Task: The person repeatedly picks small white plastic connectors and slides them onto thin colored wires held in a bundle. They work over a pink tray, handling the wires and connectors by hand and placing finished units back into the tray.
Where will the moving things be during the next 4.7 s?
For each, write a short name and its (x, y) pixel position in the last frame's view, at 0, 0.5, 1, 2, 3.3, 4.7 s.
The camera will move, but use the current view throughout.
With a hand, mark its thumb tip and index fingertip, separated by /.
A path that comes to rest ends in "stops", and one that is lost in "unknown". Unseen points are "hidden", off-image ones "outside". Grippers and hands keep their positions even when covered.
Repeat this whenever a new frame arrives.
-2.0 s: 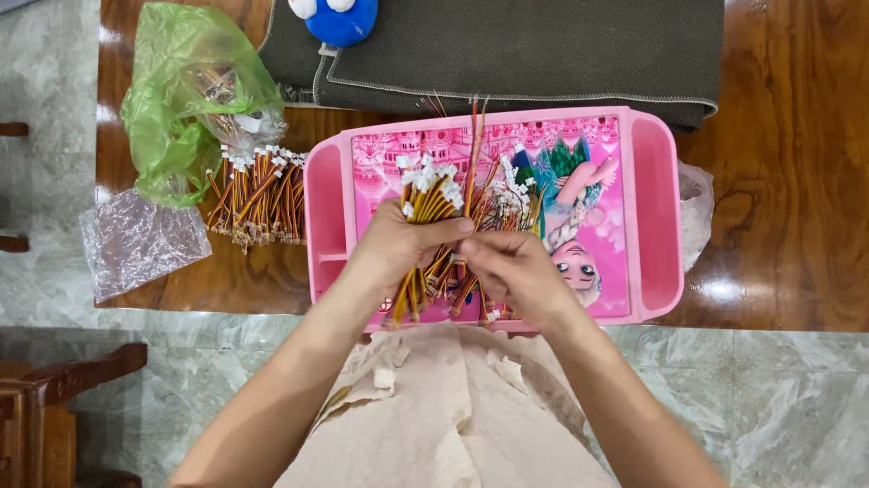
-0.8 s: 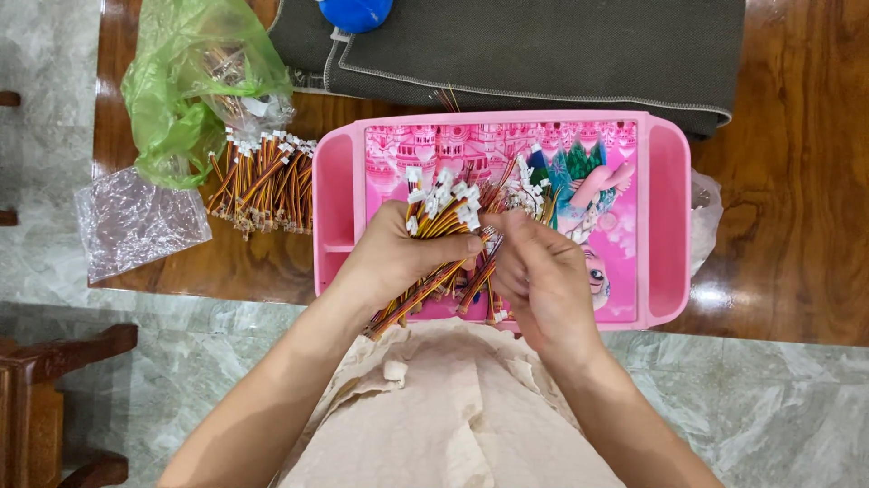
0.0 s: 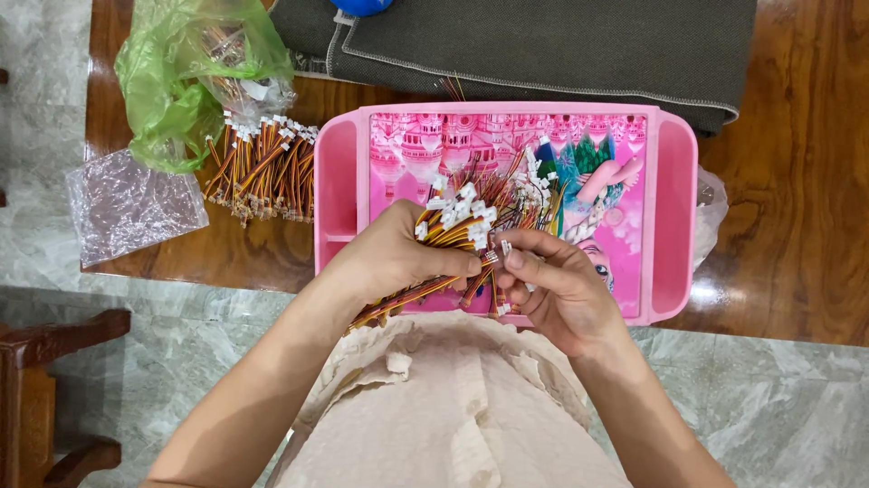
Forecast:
bundle of colored wires with white connectors: (432, 247) (438, 253) (443, 253) (443, 248) (299, 227) (230, 176)
small white plastic connector: (505, 248) (495, 267) (495, 267) (476, 263) hidden hidden
left hand: (487, 272)/(476, 266) (483, 280)/(475, 274) (473, 279)/(467, 275) (462, 274)/(455, 272) (337, 221)/(302, 205) (437, 276)/(435, 258)
right hand: (511, 262)/(500, 238) (508, 271)/(498, 249) (506, 269)/(498, 250) (475, 267)/(475, 253) (663, 324)/(636, 322) (437, 287)/(429, 281)

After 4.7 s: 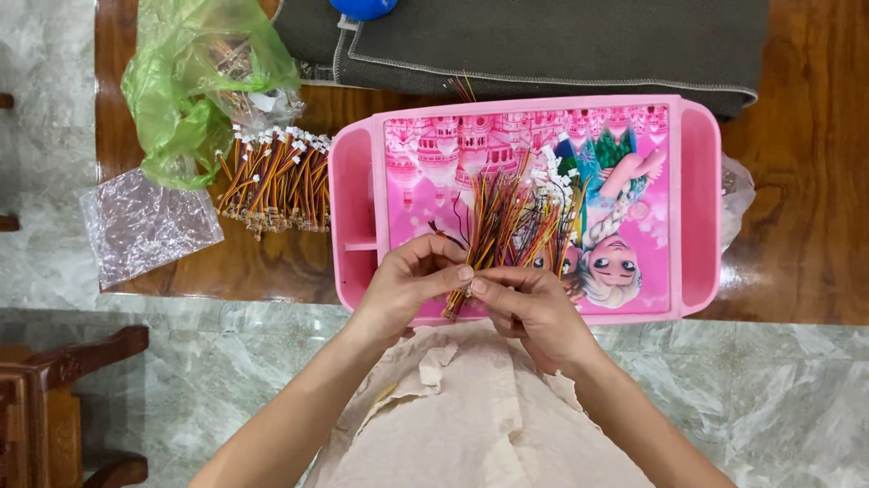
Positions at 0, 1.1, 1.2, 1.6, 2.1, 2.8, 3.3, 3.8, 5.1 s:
thin multicolored wire set: (478, 230) (480, 225) (456, 202) (495, 213) (457, 237) (454, 304) (452, 308) (480, 284) (466, 294)
left hand: (472, 270)/(467, 252) (481, 263)/(481, 256) (485, 269)/(484, 259) (493, 273)/(494, 268) (444, 172)/(454, 164) (509, 264)/(518, 261) (508, 272)/(520, 272) (513, 262)/(519, 261) (497, 295)/(503, 292)
right hand: (473, 281)/(463, 276) (479, 275)/(469, 283) (486, 275)/(474, 276) (502, 283)/(485, 288) (479, 312)/(470, 306) (528, 246)/(520, 237) (528, 241)/(517, 251) (527, 239)/(521, 248) (529, 287)/(521, 267)

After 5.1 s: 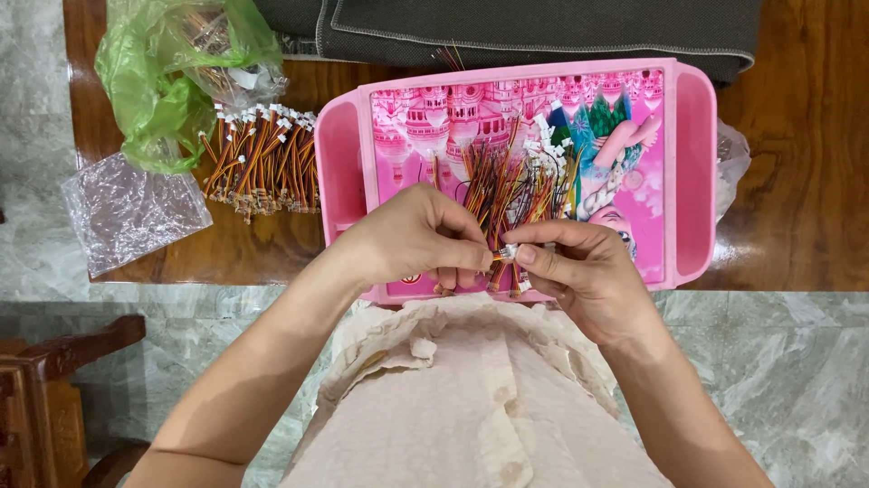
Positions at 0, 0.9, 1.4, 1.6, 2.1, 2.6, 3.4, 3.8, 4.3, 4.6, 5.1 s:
thin multicolored wire set: (455, 264) (462, 255) (460, 257) (456, 253) (443, 245) (424, 230) (433, 227) (435, 214) (419, 256) (402, 256) (418, 254)
small white plastic connector: (511, 252) (501, 243) (501, 242) (499, 244) (499, 237) (503, 235) (507, 239) (480, 203) (456, 247) (431, 218) (454, 231)
left hand: (486, 264)/(492, 262) (485, 252)/(500, 257) (483, 244)/(490, 247) (481, 252)/(491, 254) (482, 240)/(489, 248) (495, 234)/(491, 239) (492, 242)/(492, 245) (472, 214)/(470, 190) (446, 269)/(443, 266) (458, 248)/(456, 256) (484, 261)/(477, 253)
right hand: (519, 256)/(511, 236) (504, 243)/(503, 229) (502, 245)/(499, 229) (498, 246)/(498, 230) (498, 238)/(495, 223) (512, 240)/(501, 226) (510, 243)/(504, 228) (535, 207)/(524, 205) (494, 246)/(485, 261) (457, 266)/(450, 289) (476, 275)/(481, 298)

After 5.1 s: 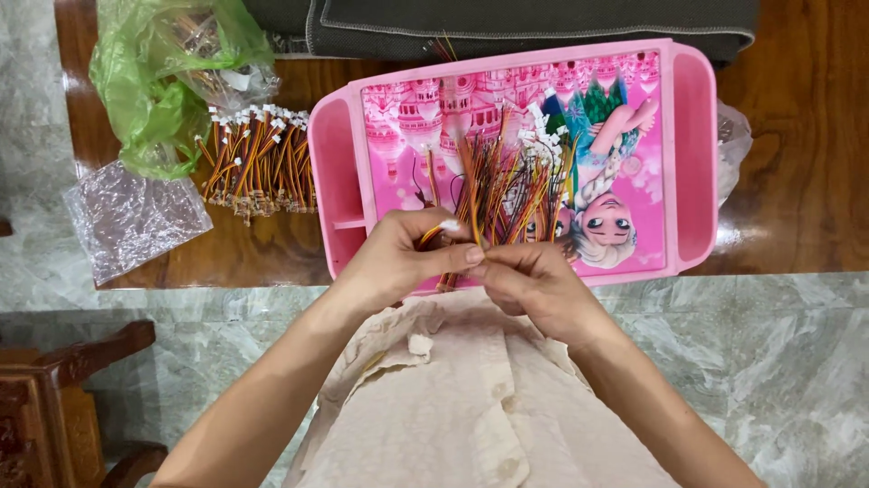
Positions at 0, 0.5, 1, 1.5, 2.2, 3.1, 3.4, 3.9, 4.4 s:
thin multicolored wire set: (414, 249) (415, 235) (411, 204) (426, 223) (418, 223) (427, 225) (427, 221) (430, 222) (448, 224)
thin multicolored wire set: (472, 203) (478, 170) (461, 246) (460, 272) (437, 263) (438, 269) (432, 268) (430, 270) (442, 258)
small white plastic connector: (449, 225) (436, 206) (431, 178) (456, 204) (445, 208) (462, 215) (460, 207) (468, 215) (490, 228)
small white plastic connector: hidden hidden hidden hidden (522, 223) (512, 240) (509, 247) (503, 251) (501, 251)
left hand: (481, 254)/(474, 247) (492, 229)/(485, 235) (499, 207)/(505, 205) (509, 232)/(516, 228) (495, 249)/(499, 242) (488, 261)/(492, 259) (488, 268)/(488, 263) (483, 266)/(485, 263) (480, 263)/(485, 257)
right hand: (474, 269)/(480, 291) (473, 255)/(477, 284) (515, 213)/(498, 231) (521, 205)/(511, 206) (530, 220)/(502, 206) (524, 247)/(508, 224) (521, 253)/(514, 229) (513, 254)/(504, 234) (512, 252)/(505, 237)

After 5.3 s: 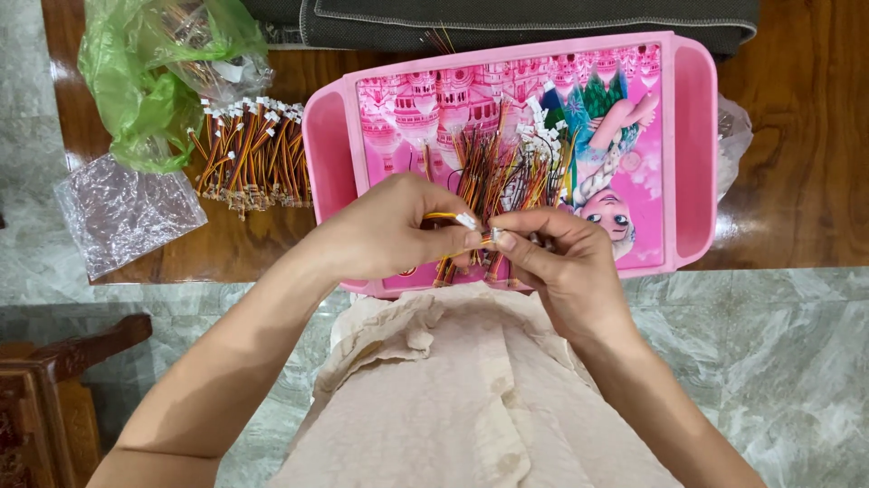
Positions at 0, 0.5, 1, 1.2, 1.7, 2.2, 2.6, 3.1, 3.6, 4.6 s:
thin multicolored wire set: (428, 217) (445, 220) (446, 236) (437, 222) (420, 244) (398, 240) (409, 242) (390, 189) (429, 222) (420, 226)
thin multicolored wire set: (441, 247) (441, 241) (436, 239) (437, 229) (420, 247) (397, 252) (411, 246) (400, 195) (433, 228) (424, 231)
thin multicolored wire set: hidden hidden hidden hidden (468, 199) (450, 218) (477, 205) (448, 207) (447, 280) (439, 268)
small white plastic connector: (467, 221) (484, 222) (484, 245) (472, 229) (451, 241) (422, 211) (426, 224) (365, 128) (457, 211) (444, 215)
small white plastic connector: (494, 236) (483, 234) (480, 230) (480, 227) (453, 244) (430, 218) (437, 231) (383, 134) (468, 219) (454, 223)
left hand: (470, 238)/(475, 254) (470, 237)/(470, 239) (458, 241)/(460, 244) (461, 233)/(467, 233) (440, 258)/(437, 253) (457, 221)/(447, 253) (476, 250)/(476, 244) (447, 148)/(454, 148) (496, 245)/(505, 242) (480, 256)/(489, 253)
right hand: (495, 239)/(495, 220) (486, 241)/(488, 224) (484, 237)/(483, 217) (486, 230)/(481, 213) (486, 246)/(482, 252) (469, 264)/(478, 281) (472, 263)/(477, 271) (460, 280)/(454, 287) (525, 204)/(506, 209) (523, 232)/(506, 209)

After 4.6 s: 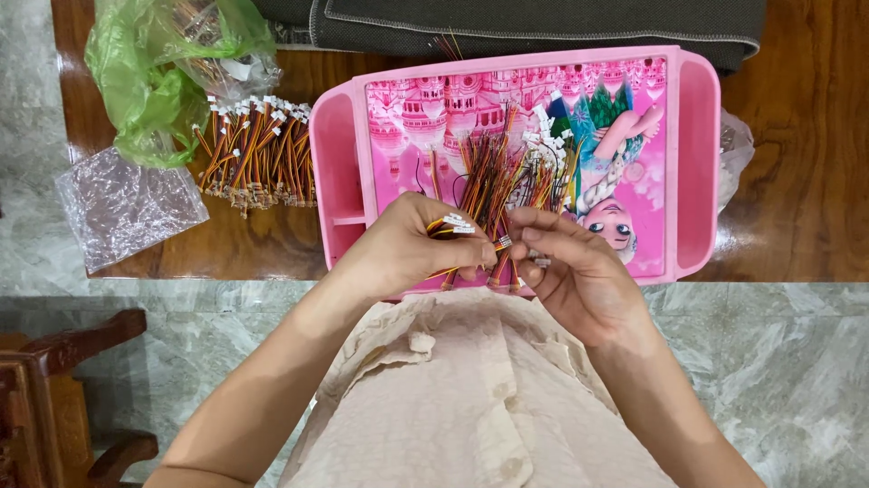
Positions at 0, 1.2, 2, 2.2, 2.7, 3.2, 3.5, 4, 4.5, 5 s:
thin multicolored wire set: (429, 229) (435, 233) (436, 230) (434, 228) (449, 231) (438, 229) (438, 239) (406, 253) (410, 249) (426, 249)
thin multicolored wire set: (433, 235) (439, 238) (440, 235) (438, 234) (452, 236) (440, 235) (441, 243) (406, 260) (414, 253) (430, 252)
thin multicolored wire set: (445, 271) (441, 278) (441, 272) (433, 273) (444, 259) (439, 251) (438, 247) (406, 256) (414, 257) (430, 254)
thin multicolored wire set: hidden hidden hidden hidden hidden hidden hidden (486, 203) (484, 213) (503, 199)
small white plastic connector: (454, 220) (464, 225) (468, 223) (465, 220) (489, 230) (472, 229) (477, 237) (456, 233) (431, 234) (439, 237)
small white plastic connector: (463, 228) (472, 233) (475, 232) (472, 230) (492, 238) (477, 235) (472, 245) (465, 243) (444, 238) (455, 234)
small white plastic connector: hidden (508, 250) (504, 260) (500, 262) (497, 250) (487, 245) (484, 245) (465, 246) (434, 225) (453, 228)
left hand: (488, 261)/(496, 258) (491, 269)/(485, 273) (483, 271)/(480, 274) (481, 274)/(478, 274) (479, 264)/(481, 264) (474, 257)/(475, 266) (470, 250)/(479, 255) (453, 265)/(440, 253) (470, 254)/(461, 259) (503, 248)/(497, 247)
right hand: (529, 239)/(513, 215) (522, 254)/(512, 235) (514, 262)/(511, 246) (505, 264)/(505, 247) (502, 254)/(505, 239) (493, 251)/(495, 238) (492, 247)/(490, 233) (486, 250)/(480, 255) (474, 270)/(471, 280) (477, 276)/(463, 276)

